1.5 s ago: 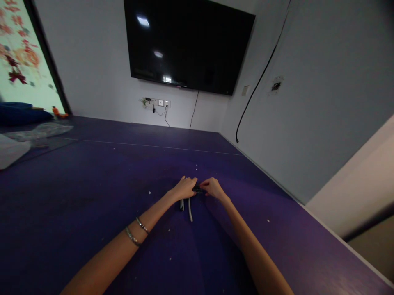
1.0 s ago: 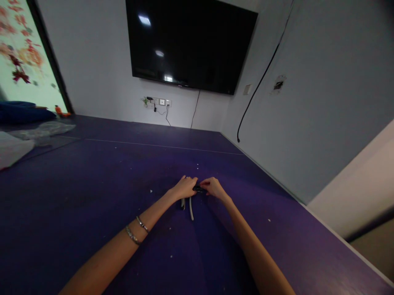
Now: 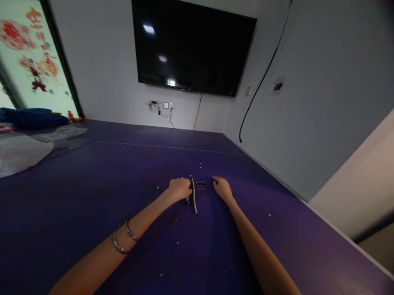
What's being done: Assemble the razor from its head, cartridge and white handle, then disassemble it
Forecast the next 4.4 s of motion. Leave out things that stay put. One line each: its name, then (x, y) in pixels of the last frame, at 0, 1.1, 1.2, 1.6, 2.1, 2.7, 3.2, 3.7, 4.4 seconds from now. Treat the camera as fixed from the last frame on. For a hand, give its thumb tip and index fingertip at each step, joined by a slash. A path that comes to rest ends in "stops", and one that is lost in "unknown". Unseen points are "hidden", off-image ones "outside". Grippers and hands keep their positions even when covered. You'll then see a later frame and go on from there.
black and grey razor head piece: (187, 197) (199, 179) (203, 180) (234, 188) (243, 195) (245, 199) stops
long white razor handle: (195, 197) (195, 197) (195, 197) (195, 197) (196, 196) (215, 190) (241, 189) (254, 200) (253, 202)
left hand: (192, 189)/(187, 189) (199, 189)/(196, 190) (204, 191)/(200, 191) (203, 197)/(197, 199) (196, 196)/(193, 198) (209, 192)/(206, 194) (207, 188)/(202, 193) (198, 188)/(195, 191) (200, 190)/(202, 178)
right hand: (215, 181)/(212, 177) (200, 180)/(198, 179) (199, 181)/(199, 180) (230, 186)/(231, 187) (240, 194)/(241, 192) (214, 181)/(212, 180) (235, 180)/(232, 182) (248, 193)/(248, 195) (253, 189)/(253, 191)

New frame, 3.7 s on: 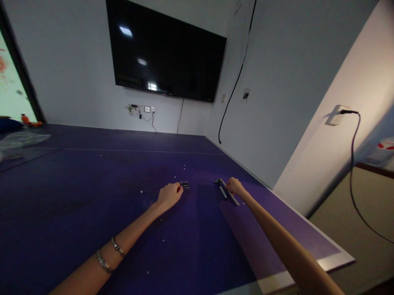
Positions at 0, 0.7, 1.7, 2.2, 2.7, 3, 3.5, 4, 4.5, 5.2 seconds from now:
small dark razor cartridge: (185, 185) (185, 185) (209, 189) (235, 188) stops
left hand: (181, 188)/(179, 192) (184, 190)/(185, 179) (200, 197)/(199, 183) (191, 193)/(192, 186) (185, 192)/(186, 185) (174, 189)/(174, 184) (134, 191)/(135, 187) (127, 195)/(128, 189) stops
right hand: (227, 188)/(227, 190) (230, 184)/(230, 186) (213, 194)/(209, 187) (240, 191)/(235, 186) unknown

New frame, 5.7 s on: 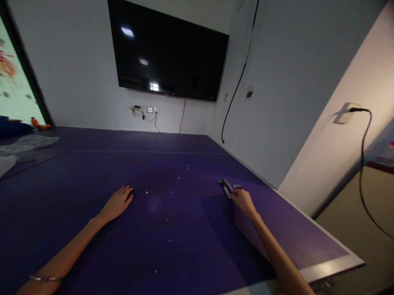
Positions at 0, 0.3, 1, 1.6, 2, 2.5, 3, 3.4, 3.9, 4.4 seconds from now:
black and grey razor head piece: (226, 190) (227, 190) (227, 188) (197, 184) (189, 188) (167, 191) (167, 190) stops
long white razor handle: (230, 188) (230, 188) (230, 188) (230, 188) (230, 188) (230, 188) (230, 188) (229, 192) (200, 189) (177, 190)
left hand: (132, 196)/(132, 189) (132, 196)/(132, 189) (140, 187)/(141, 186) (201, 180)/(198, 189) (193, 186)/(189, 194) (170, 189)/(167, 193) (171, 190)/(164, 195) (171, 194)/(166, 198) (171, 191)/(167, 198) (168, 190)/(166, 196)
right hand: (232, 195)/(229, 196) (231, 197)/(228, 198) (229, 194)/(227, 195) (203, 190)/(200, 191) (193, 199)/(191, 196) (221, 192)/(220, 197) (238, 194)/(236, 192) (236, 197)/(240, 201) (206, 193)/(208, 199) (178, 195)/(181, 197)

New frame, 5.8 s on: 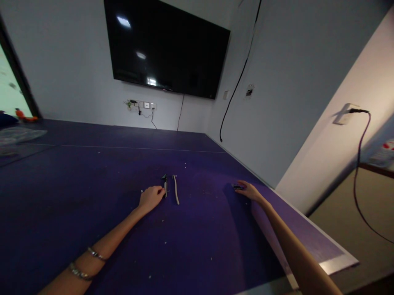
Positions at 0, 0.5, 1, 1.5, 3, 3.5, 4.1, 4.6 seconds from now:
small dark razor cartridge: (237, 187) (216, 181) (185, 183) stops
left hand: (164, 189)/(162, 196) (164, 189)/(163, 196) (164, 189)/(163, 196) (164, 190)/(163, 197) (141, 184)/(141, 179) (141, 184)/(139, 180) (147, 182)/(146, 184) (170, 183)/(167, 183)
right hand: (236, 190)/(236, 182) (214, 184)/(215, 175) (182, 186)/(184, 176) (182, 187)/(184, 176) (203, 186)/(201, 182) stops

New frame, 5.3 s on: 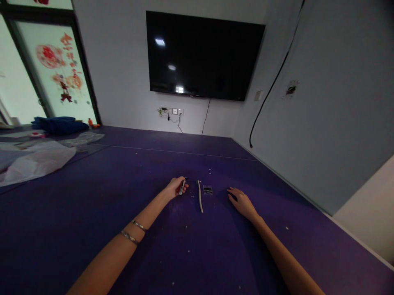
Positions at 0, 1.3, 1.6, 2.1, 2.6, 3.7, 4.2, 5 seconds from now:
black and grey razor head piece: (182, 187) (180, 186) (185, 180) (194, 181) (195, 179) (195, 176) stops
long white razor handle: (200, 197) (200, 197) (200, 197) (200, 197) (200, 197) (218, 168) (214, 172) (215, 169)
left hand: (186, 179)/(186, 183) (183, 179)/(185, 184) (187, 174)/(190, 175) (199, 178)/(195, 176) (200, 177)/(196, 176) (201, 180)/(196, 177) stops
right hand: (229, 196)/(226, 191) (229, 195)/(226, 190) (229, 195)/(226, 190) (229, 195)/(226, 191) (205, 193)/(210, 198) (230, 175)/(224, 172) (227, 176)/(222, 173) (228, 173)/(223, 170)

